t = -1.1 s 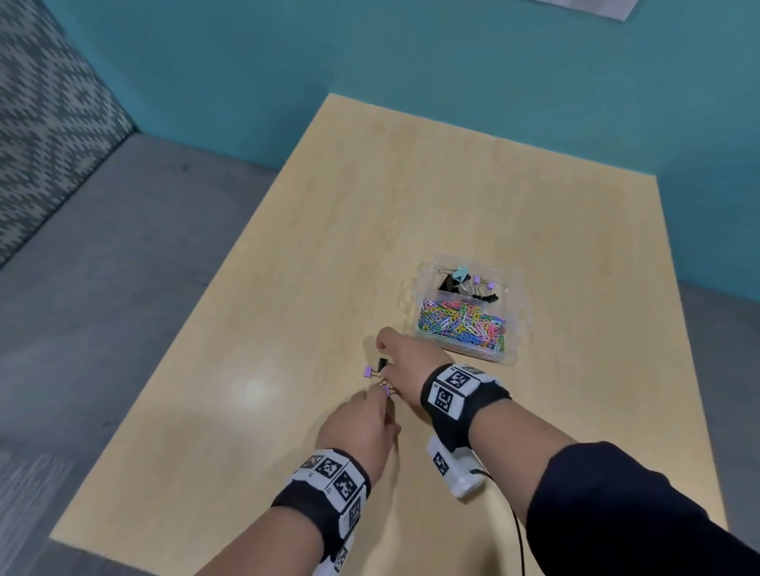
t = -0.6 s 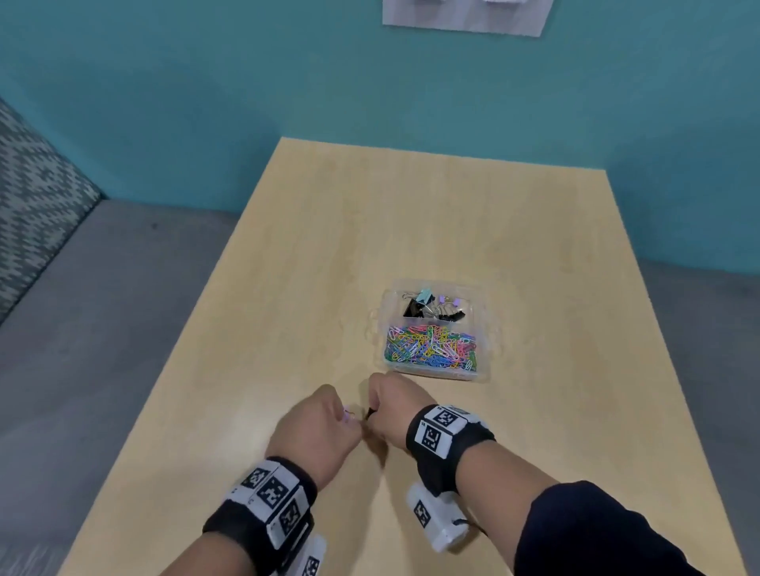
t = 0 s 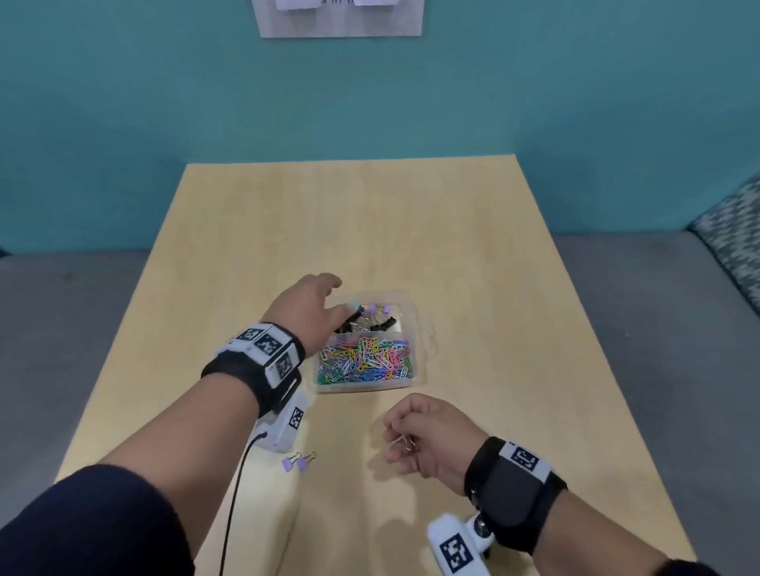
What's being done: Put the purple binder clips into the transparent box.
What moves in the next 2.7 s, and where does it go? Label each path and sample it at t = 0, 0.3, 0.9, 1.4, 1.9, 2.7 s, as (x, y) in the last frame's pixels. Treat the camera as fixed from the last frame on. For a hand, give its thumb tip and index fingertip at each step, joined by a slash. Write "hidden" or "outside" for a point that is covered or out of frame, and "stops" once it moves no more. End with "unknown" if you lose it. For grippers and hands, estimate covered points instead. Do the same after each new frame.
purple binder clip: (303, 463) (303, 463) (303, 463) (292, 461) (332, 404) (395, 314)
left hand: (351, 305)/(339, 286) (276, 410)/(260, 409) (284, 449)/(276, 448) (245, 482)/(259, 465) (296, 457)/(281, 452) (280, 402)/(290, 395)
right hand: (397, 432)/(391, 426) (387, 330)/(382, 327) (325, 429)/(318, 420) (297, 471)/(303, 457) (345, 476)/(336, 464) (395, 322)/(389, 317)

